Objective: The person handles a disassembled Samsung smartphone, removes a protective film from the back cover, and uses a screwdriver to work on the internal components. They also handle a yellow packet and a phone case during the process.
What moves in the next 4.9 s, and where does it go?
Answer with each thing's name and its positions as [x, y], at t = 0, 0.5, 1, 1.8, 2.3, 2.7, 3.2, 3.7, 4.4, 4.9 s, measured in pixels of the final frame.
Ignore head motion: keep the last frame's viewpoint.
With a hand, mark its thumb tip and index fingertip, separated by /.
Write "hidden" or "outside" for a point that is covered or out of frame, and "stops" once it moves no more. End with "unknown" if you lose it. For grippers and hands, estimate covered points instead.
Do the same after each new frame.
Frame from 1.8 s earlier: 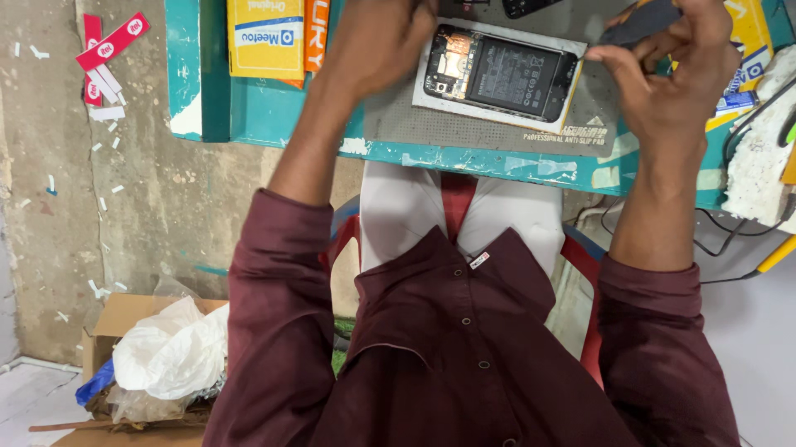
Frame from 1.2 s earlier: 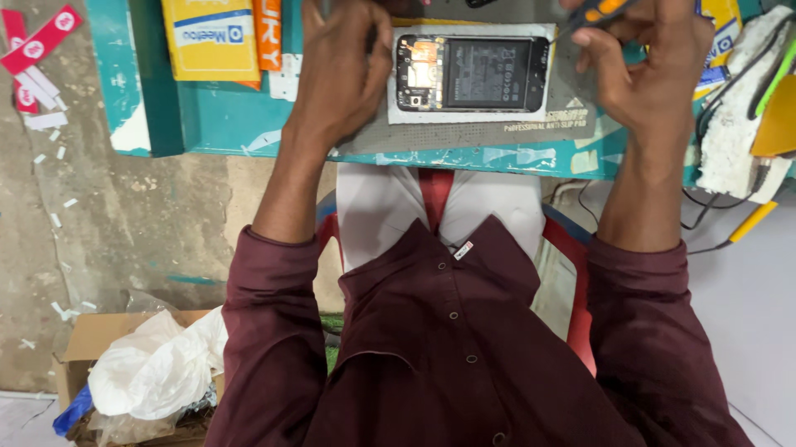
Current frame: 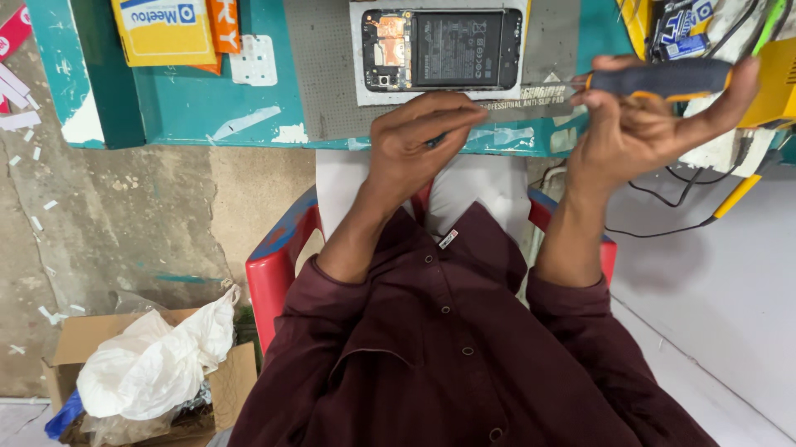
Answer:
grey and orange screwdriver: [647, 81] [606, 125] [606, 133] [594, 122] [599, 52] [576, 48] [567, 37] [547, 19] [562, 21] [570, 7]
left hand: [470, 125]/[480, 113] [486, 111]/[482, 68] [486, 112]/[483, 69] [486, 108]/[485, 63] [488, 65]/[505, 9] [475, 67]/[502, 12] [463, 60]/outside outside/[386, 8] [302, 5]/[295, 17] unknown
right hand: [590, 81]/[755, 80] [561, 117]/[697, 136] [558, 126]/[691, 148] [552, 116]/[682, 127] [551, 53]/[683, 44] [534, 52]/[644, 37] [528, 43]/[627, 19] [510, 35]/outside [522, 37]/outside [549, 37]/outside

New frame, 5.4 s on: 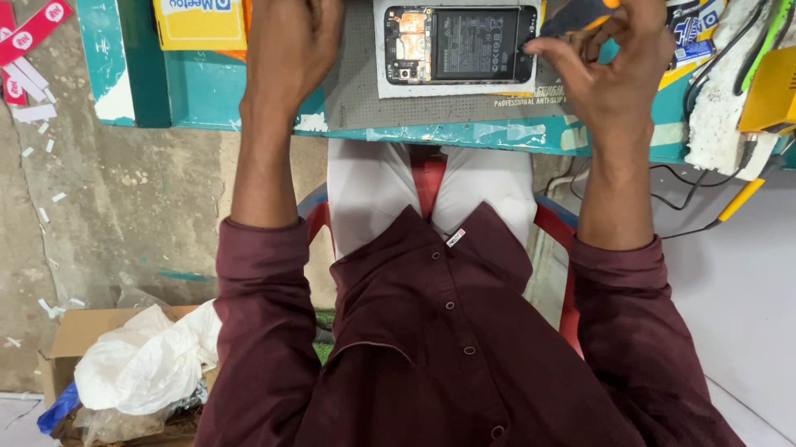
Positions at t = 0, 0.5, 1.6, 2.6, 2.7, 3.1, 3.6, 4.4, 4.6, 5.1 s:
left hand: outside [366, 67]/[371, 56] [426, 126]/[414, 89] [430, 116]/[418, 64] [432, 113]/[421, 58] [446, 118]/[440, 64] [452, 120]/[448, 58] [454, 118]/[452, 60] [457, 116]/[455, 57] [457, 112]/[458, 56]
right hand: [538, 32]/outside [549, 41]/outside [548, 42]/outside [554, 51]/outside [539, 44]/outside [539, 40]/outside [552, 44]/outside [570, 40]/outside [537, 42]/outside [534, 33]/outside

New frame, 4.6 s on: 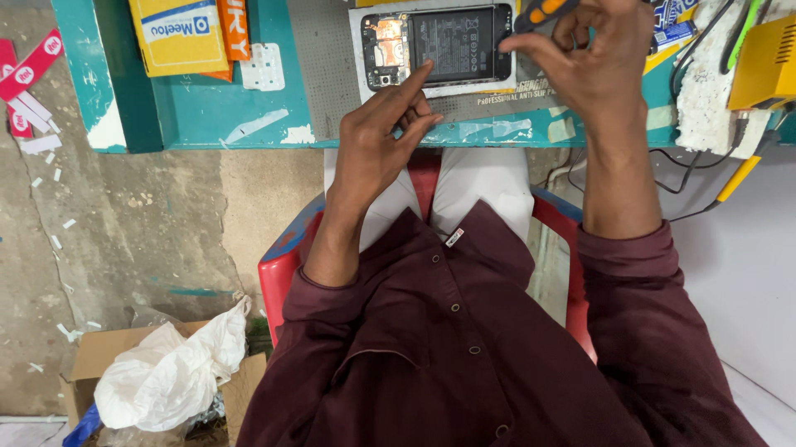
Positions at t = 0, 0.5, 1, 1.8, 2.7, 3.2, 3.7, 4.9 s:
grey and orange screwdriver: [542, 11] [531, 10] [542, 8] [541, 15] [572, 28] [574, 144] [569, 114] [551, 7]
left hand: [440, 119]/[432, 62] [440, 115]/[434, 60] [441, 114]/[431, 58] [436, 107]/[428, 55] [451, 107]/[425, 47] [465, 124]/[442, 69] [477, 113]/[469, 55] [455, 37]/[487, 11]
right hand: [515, 40]/outside [511, 32]/outside [525, 30]/outside [500, 34]/outside [530, 36]/[650, 8] [521, 134]/[664, 153] [539, 105]/[654, 108] [531, 6]/outside

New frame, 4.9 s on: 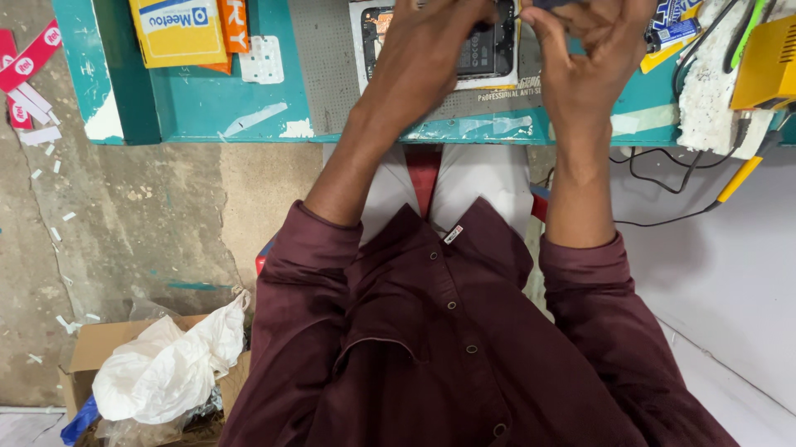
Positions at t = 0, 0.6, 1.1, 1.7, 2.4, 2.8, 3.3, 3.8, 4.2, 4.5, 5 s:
grey and orange screwdriver: [553, 4] outside outside outside outside outside outside [671, 35] [643, 140] [637, 157] [629, 171]
left hand: [456, 34]/[489, 8] [295, 36]/outside [299, 35]/outside [311, 28]/[307, 9] outside unknown
right hand: [533, 3]/outside [531, 11]/outside [534, 10]/outside [544, 19]/outside [543, 15]/outside [522, 13]/outside outside [603, 48]/[768, 33] [586, 136]/[755, 147] [585, 136]/[754, 176] [572, 149]/[734, 196]

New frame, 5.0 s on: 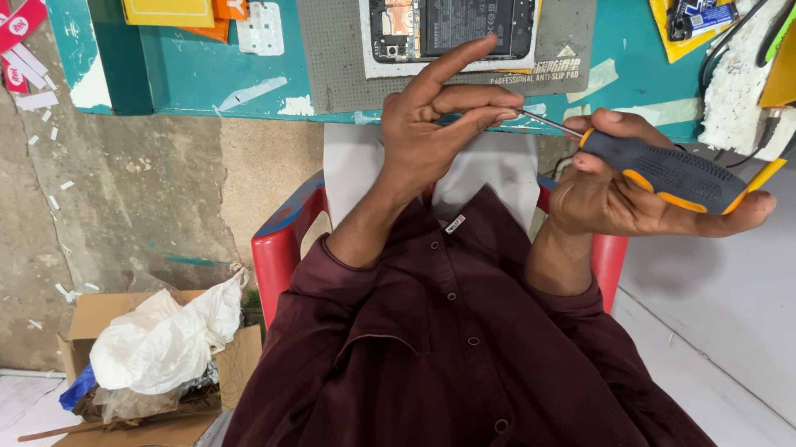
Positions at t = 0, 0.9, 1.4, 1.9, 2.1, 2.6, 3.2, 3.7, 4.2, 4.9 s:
grey and orange screwdriver: [649, 166] [636, 23] outside outside outside outside outside outside outside outside
left hand: [503, 109]/[485, 37] [509, 39]/outside [480, 30]/outside [481, 35]/outside [476, 37]/outside [511, 22]/outside [508, 15]/outside [484, 25]/outside [483, 26]/outside [389, 6]/outside
right hand: [588, 140]/[761, 199] [591, 27]/[725, 18] [571, 4]/outside [571, 7]/outside [574, 8]/outside [591, 10]/outside [605, 8]/outside [581, 15]/outside [580, 13]/outside outside

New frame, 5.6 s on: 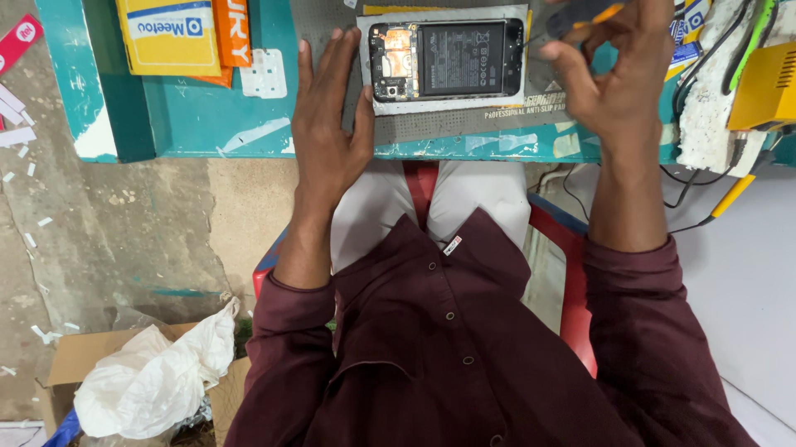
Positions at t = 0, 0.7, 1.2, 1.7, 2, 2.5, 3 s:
grey and orange screwdriver: [576, 16] [592, 5] [605, 7] [608, 1] stops
left hand: [365, 88]/[347, 36] outside outside outside outside outside outside
right hand: [546, 46]/outside [541, 45]/outside [547, 42]/outside [557, 35]/outside [556, 34]/outside [561, 30]/outside [561, 29]/outside

